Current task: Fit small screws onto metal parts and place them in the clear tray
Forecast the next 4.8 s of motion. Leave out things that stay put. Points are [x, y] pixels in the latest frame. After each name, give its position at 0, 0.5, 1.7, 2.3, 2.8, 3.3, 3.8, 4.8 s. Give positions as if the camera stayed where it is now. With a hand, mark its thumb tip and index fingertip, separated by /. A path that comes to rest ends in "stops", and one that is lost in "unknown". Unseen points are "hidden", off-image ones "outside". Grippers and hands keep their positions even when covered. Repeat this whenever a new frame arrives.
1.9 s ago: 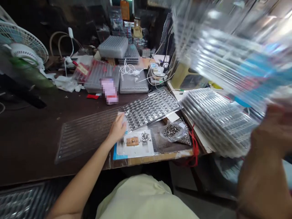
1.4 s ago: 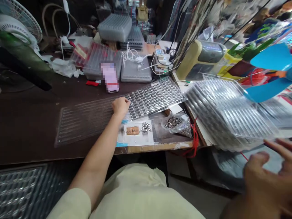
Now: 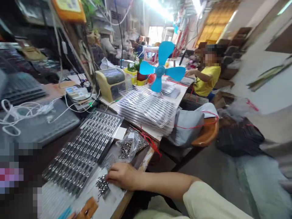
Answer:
small silver metal part: hidden hidden outside outside outside outside outside [75, 216]
right hand: [105, 183]/[106, 180] [107, 177]/[105, 177] [103, 179]/[102, 178] [103, 182]/[100, 182] [102, 188]/[99, 189] [88, 204]/[90, 201] [80, 216]/[76, 212] [94, 193]/[90, 197]

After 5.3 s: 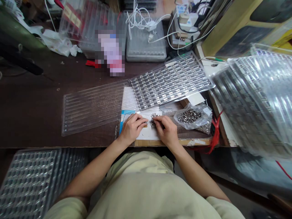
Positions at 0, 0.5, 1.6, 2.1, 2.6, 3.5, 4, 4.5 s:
small silver metal part: [146, 122] [120, 91] [106, 86] stops
small silver metal part: hidden hidden [132, 78] [126, 99] [122, 108] [139, 122] [137, 120] [146, 122]
left hand: [146, 123]/[148, 120] [122, 95]/[123, 93] [133, 78]/[134, 79] [124, 100]/[127, 97] [123, 111]/[125, 108] [138, 122]/[140, 120] [138, 120]/[141, 118] [146, 123]/[148, 121]
right hand: [157, 121]/[153, 120] [141, 122]/[142, 122] [138, 123]/[141, 123] [155, 121]/[154, 118] [151, 122]/[151, 123] [145, 121]/[145, 121] [148, 122]/[148, 119] [153, 120]/[152, 119]

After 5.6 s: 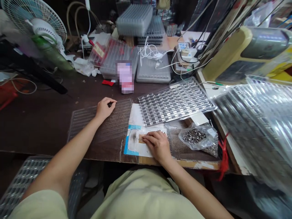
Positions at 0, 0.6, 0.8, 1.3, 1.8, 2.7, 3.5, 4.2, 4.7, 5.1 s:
small silver metal part: hidden [137, 96] [136, 120] [146, 139] [147, 138] [151, 138] [125, 102] [122, 103] [120, 104] [120, 104]
left hand: [115, 102]/[117, 102] [138, 98]/[138, 97] [136, 119]/[138, 117] [145, 139]/[147, 136] [146, 139]/[148, 136] [152, 140]/[154, 137] [127, 105]/[127, 104] [128, 100]/[129, 99] [138, 91]/[142, 92] [133, 93]/[137, 93]
right hand: [145, 138]/[143, 137] [153, 139]/[152, 134] [154, 139]/[154, 137] [158, 138]/[155, 136] [157, 137]/[154, 135] [156, 137]/[155, 136] [145, 139]/[146, 139] [148, 139]/[146, 134] [158, 139]/[156, 136] [160, 135]/[158, 132]

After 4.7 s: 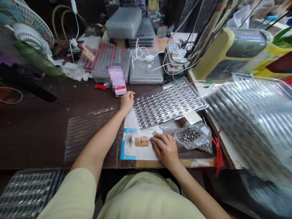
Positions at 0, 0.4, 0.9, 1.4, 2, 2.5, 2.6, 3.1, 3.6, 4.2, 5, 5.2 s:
clear grooved tray: [96, 131] [101, 129] stops
small silver metal part: hidden hidden [135, 99] [136, 140] [141, 141] [136, 137] [136, 137] [146, 141] [147, 140] [121, 103] [117, 106] [117, 106]
small silver metal part: hidden hidden hidden hidden hidden hidden hidden hidden hidden hidden [134, 133] [139, 141]
left hand: [131, 94]/[135, 94] [126, 96]/[130, 96] [134, 98]/[133, 98] [137, 142]/[138, 139] [141, 142]/[144, 141] [136, 138]/[138, 136] [136, 138]/[138, 137] [147, 142]/[148, 140] [147, 143]/[149, 142] [123, 104]/[124, 103] [134, 134]/[136, 130] [138, 141]/[140, 139]
right hand: [153, 141]/[151, 139] [155, 137]/[153, 134] [155, 141]/[154, 139] [152, 140]/[151, 141] [150, 140]/[150, 140] [142, 141]/[140, 139] [145, 140]/[144, 136] [151, 138]/[153, 138] [154, 138]/[151, 136] [140, 141]/[139, 140] [152, 139]/[153, 139] [152, 139]/[153, 140]

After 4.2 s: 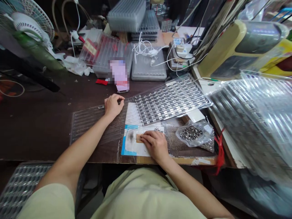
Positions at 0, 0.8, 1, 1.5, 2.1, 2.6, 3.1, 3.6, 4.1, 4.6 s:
small silver metal part: [123, 99] [119, 106] stops
small silver metal part: hidden [136, 130] [140, 137] [143, 139] [137, 133] [137, 134] [137, 133] [137, 132] [141, 133] [149, 138]
left hand: [125, 99]/[126, 99] [136, 130]/[138, 127] [140, 138]/[142, 135] [143, 139]/[144, 137] [137, 134]/[139, 132] [138, 134]/[139, 132] [138, 134]/[139, 131] [137, 134]/[139, 131] [142, 134]/[143, 132] [149, 139]/[150, 136]
right hand: [142, 138]/[141, 137] [154, 136]/[154, 136] [154, 136]/[155, 137] [154, 137]/[154, 136] [154, 134]/[156, 134] [150, 137]/[148, 137] [142, 139]/[141, 137] [145, 139]/[144, 133] [156, 137]/[155, 135] [160, 137]/[157, 135]

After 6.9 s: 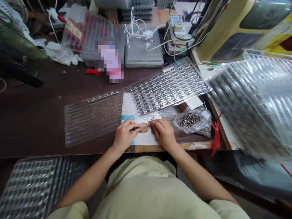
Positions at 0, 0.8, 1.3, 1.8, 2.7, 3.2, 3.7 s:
small silver metal part: [141, 128] [137, 125] [136, 124] [147, 127] hidden hidden [119, 92]
small silver metal part: hidden hidden hidden hidden hidden [133, 88] [129, 123]
left hand: [141, 128]/[141, 125] [137, 126]/[138, 124] [138, 125]/[138, 123] [146, 129]/[147, 126] [124, 88]/[124, 88] [133, 86]/[132, 88] [131, 124]/[131, 120]
right hand: [153, 125]/[149, 123] [141, 127]/[140, 126] [150, 128]/[148, 121] [151, 127]/[150, 124] [144, 127]/[144, 128] [141, 128]/[140, 127] [140, 128]/[138, 126]

